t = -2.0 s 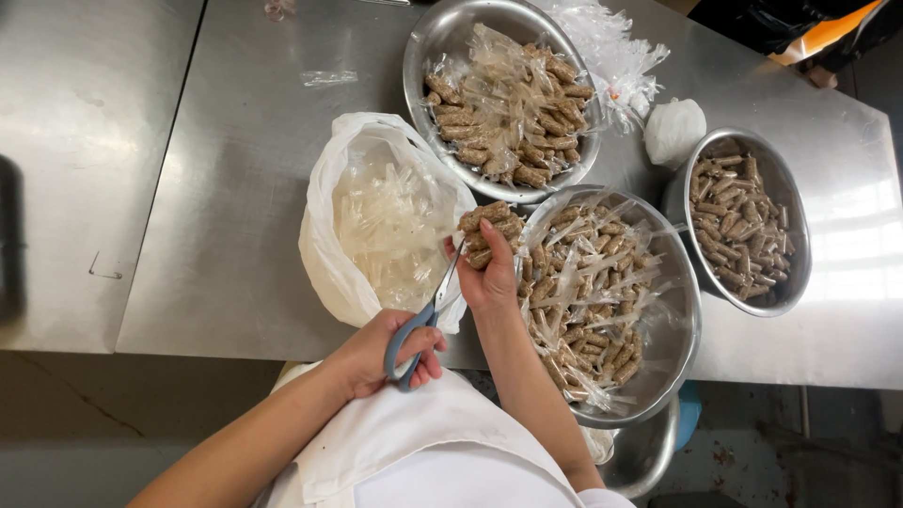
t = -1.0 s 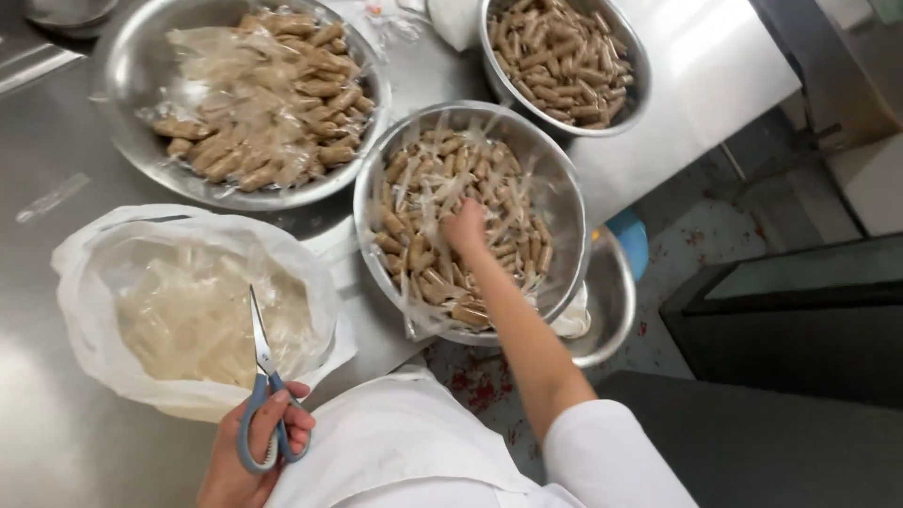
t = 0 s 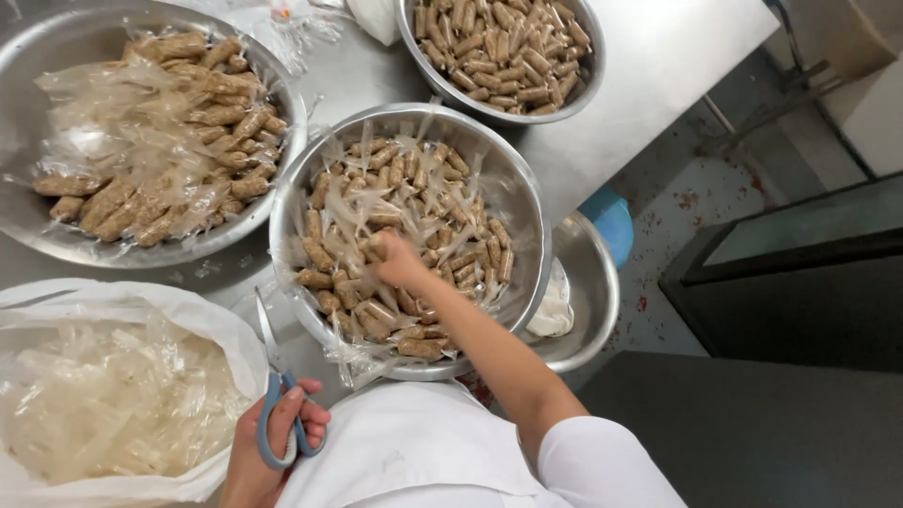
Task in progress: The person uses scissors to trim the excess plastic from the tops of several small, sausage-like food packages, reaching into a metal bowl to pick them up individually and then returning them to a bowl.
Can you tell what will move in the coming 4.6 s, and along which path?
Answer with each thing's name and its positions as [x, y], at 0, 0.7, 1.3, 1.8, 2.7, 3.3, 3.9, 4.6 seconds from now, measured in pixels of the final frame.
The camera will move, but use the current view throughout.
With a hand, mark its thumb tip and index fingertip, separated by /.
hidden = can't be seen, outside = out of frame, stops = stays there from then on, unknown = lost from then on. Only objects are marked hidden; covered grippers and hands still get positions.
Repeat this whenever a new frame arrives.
blue-handled scissors: [278, 378] [282, 366] [267, 366] [259, 363] [280, 364] [144, 492] outside outside
bunch of wrapped brown food rolls: [375, 248] [438, 271] [485, 245] [475, 244] [487, 188] [186, 339] [146, 383] [158, 383]
left hand: [297, 379]/[318, 383] [305, 368]/[324, 374] [287, 372]/[306, 375] [282, 370]/[300, 373] [306, 388]/[315, 373] outside outside outside
right hand: [373, 259]/[372, 236] [442, 285]/[446, 277] [476, 254]/[490, 248] [469, 262]/[482, 242] [464, 195]/[475, 185] [216, 376]/[179, 342] [173, 405]/[145, 378] [182, 395]/[132, 376]

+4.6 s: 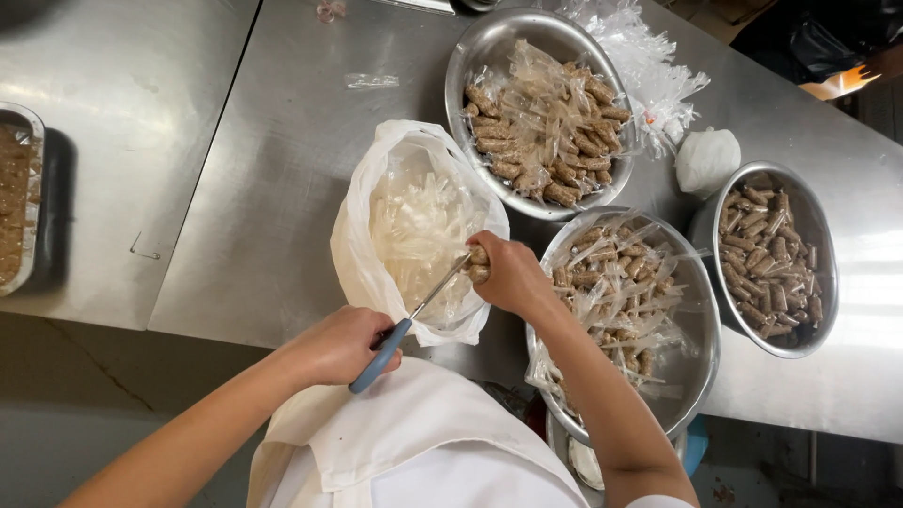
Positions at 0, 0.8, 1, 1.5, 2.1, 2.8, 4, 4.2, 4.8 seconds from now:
blue-handled scissors: [408, 322] [401, 320] [380, 313] [477, 325] [468, 319] [462, 319] [456, 308] [449, 309] [432, 307]
bunch of wrapped brown food rolls: [478, 264] [469, 278] [477, 265] [549, 212] [537, 224] [529, 234] [525, 246] [529, 249] [813, 265]
left hand: [394, 357]/[385, 357] [392, 359]/[392, 358] [383, 347]/[380, 356] [483, 358]/[485, 377] [479, 350]/[474, 364] [468, 354]/[466, 360] [465, 335]/[466, 350] [462, 334]/[460, 348] [442, 327]/[442, 342]
right hand: [483, 283]/[469, 246] [469, 299]/[464, 214] [481, 289]/[475, 229] [547, 206]/[543, 192] [537, 219]/[536, 207] [519, 227]/[526, 216] [518, 238]/[526, 231] [523, 238]/[531, 233] [846, 296]/[819, 266]

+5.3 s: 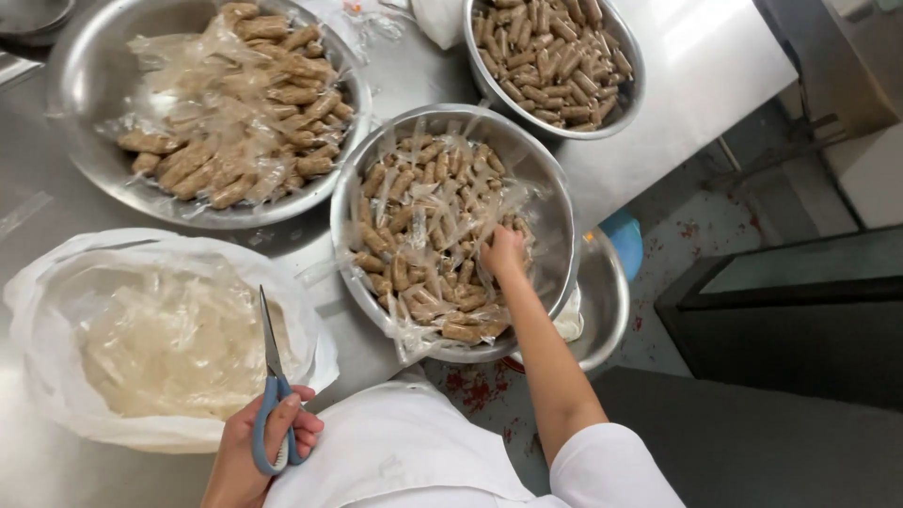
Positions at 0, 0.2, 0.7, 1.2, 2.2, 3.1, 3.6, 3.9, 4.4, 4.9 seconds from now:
blue-handled scissors: [275, 381] [307, 364] [338, 343] [335, 340] [325, 325] [328, 323] [330, 323] [331, 321] [337, 318] [339, 315]
bunch of wrapped brown food rolls: hidden hidden [514, 238] [558, 148] hidden [499, 172] [479, 167] [483, 162] [473, 187] [468, 198]
left hand: [294, 393]/[313, 398] [325, 374]/[339, 380] [357, 356]/[369, 360] [357, 351]/[365, 356] [349, 334]/[357, 338] [353, 333]/[358, 336] [354, 329]/[360, 334] [354, 330]/[360, 334] [362, 329]/[367, 332] [362, 331]/[366, 333]
right hand: [491, 243]/[494, 242] [518, 218]/[516, 210] [514, 258]/[508, 243] [546, 163]/[563, 134] [487, 194]/[506, 131] [499, 180]/[499, 175] [492, 178]/[473, 154] [497, 173]/[483, 155] [492, 200]/[467, 192] [466, 218]/[472, 197]

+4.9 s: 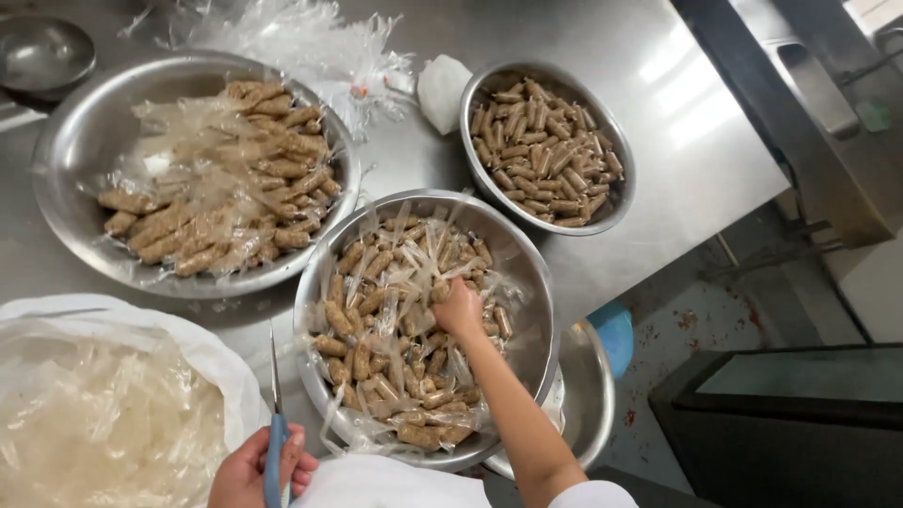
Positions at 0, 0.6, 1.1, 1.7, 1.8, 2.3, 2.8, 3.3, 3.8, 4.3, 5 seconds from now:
blue-handled scissors: [278, 416] [202, 501] outside outside outside outside outside outside outside outside outside
bunch of wrapped brown food rolls: [446, 291] [314, 346] [209, 408] [170, 462] [168, 456] [201, 403] [174, 415] [178, 373] [166, 365] [194, 367] [203, 374]
left hand: [299, 438]/[305, 439] outside outside outside outside outside outside outside outside outside outside
right hand: [441, 312]/[450, 290] [291, 380]/[296, 353] [211, 459]/[207, 408] [173, 500]/[155, 453] [172, 491]/[156, 449] [218, 396]/[208, 385] [187, 391]/[159, 390] [157, 395]/[164, 371] [147, 360]/[147, 347] [184, 349]/[191, 340] [191, 364]/[209, 359]

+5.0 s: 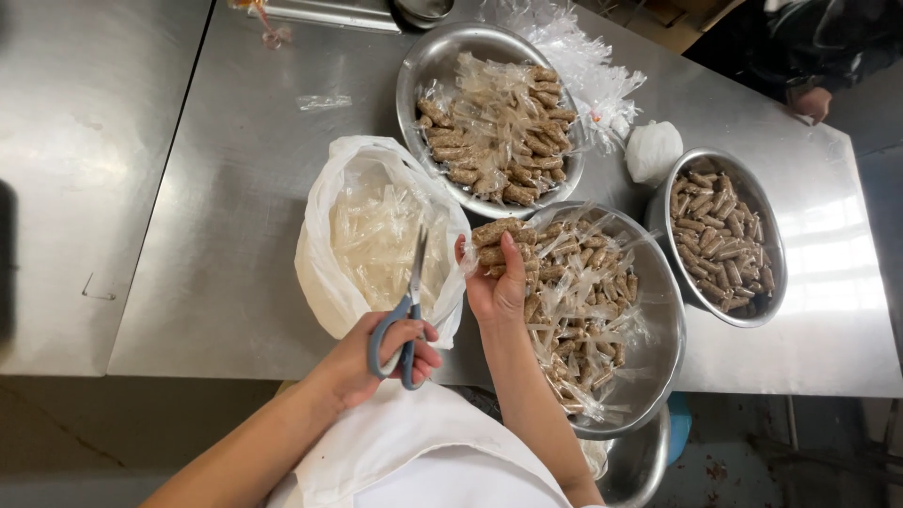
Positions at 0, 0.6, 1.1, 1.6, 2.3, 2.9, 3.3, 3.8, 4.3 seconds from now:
blue-handled scissors: [411, 303] [432, 319] [436, 335] [432, 323] [419, 322] [395, 314] [429, 310] [471, 310] [442, 299]
bunch of wrapped brown food rolls: [501, 246] [498, 251] [497, 251] [486, 256] [494, 252] [781, 228] hidden hidden hidden
left hand: [428, 325]/[438, 347] [435, 344]/[444, 367] [439, 361]/[446, 382] [439, 350]/[441, 367] [429, 338]/[428, 365] [398, 331]/[404, 351] [437, 326]/[435, 344] [478, 321]/[477, 339] [450, 309]/[449, 322]
right hand: [504, 235]/[505, 238] [498, 244]/[497, 244] [498, 242]/[498, 241] [486, 245]/[488, 243] [498, 244]/[498, 235] [785, 260]/[753, 253] [618, 357]/[612, 353] [629, 330]/[619, 323] [622, 296]/[628, 291]

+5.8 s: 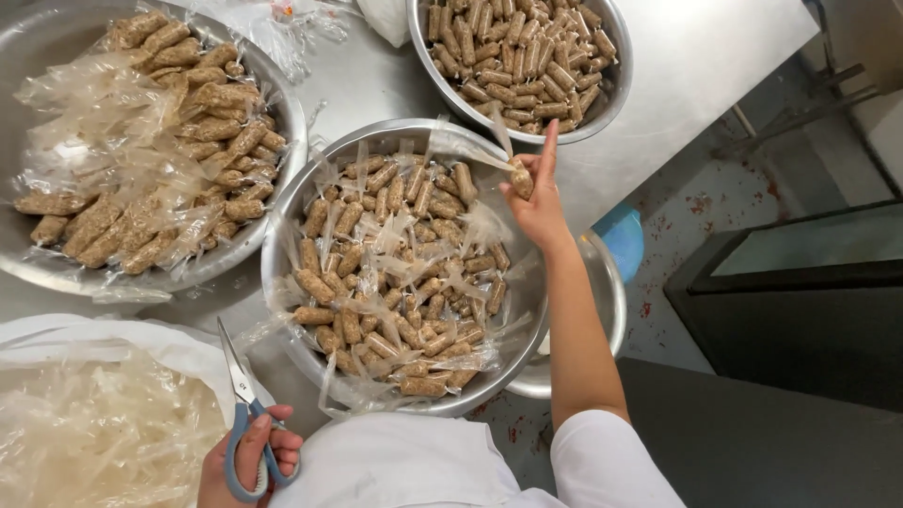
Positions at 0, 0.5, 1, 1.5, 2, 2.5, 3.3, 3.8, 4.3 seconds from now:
blue-handled scissors: [247, 405] [236, 414] [251, 398] [238, 411] [236, 411] [236, 483] outside outside outside
bunch of wrapped brown food rolls: [521, 178] [471, 211] [485, 172] [440, 223] [423, 200] [299, 306] [135, 457] [116, 477] [124, 463]
left hand: [264, 411]/[287, 413] [255, 417]/[279, 419] [267, 407]/[292, 408] [259, 414]/[283, 416] [259, 419]/[283, 414] outside outside outside outside
right hand: [504, 184]/[554, 124] [469, 222]/[484, 197] [463, 176]/[479, 168] [455, 236]/[445, 202] [409, 213]/[435, 195] [301, 337]/[288, 282] [160, 493]/[103, 450] outside/[97, 474] [144, 498]/[105, 453]

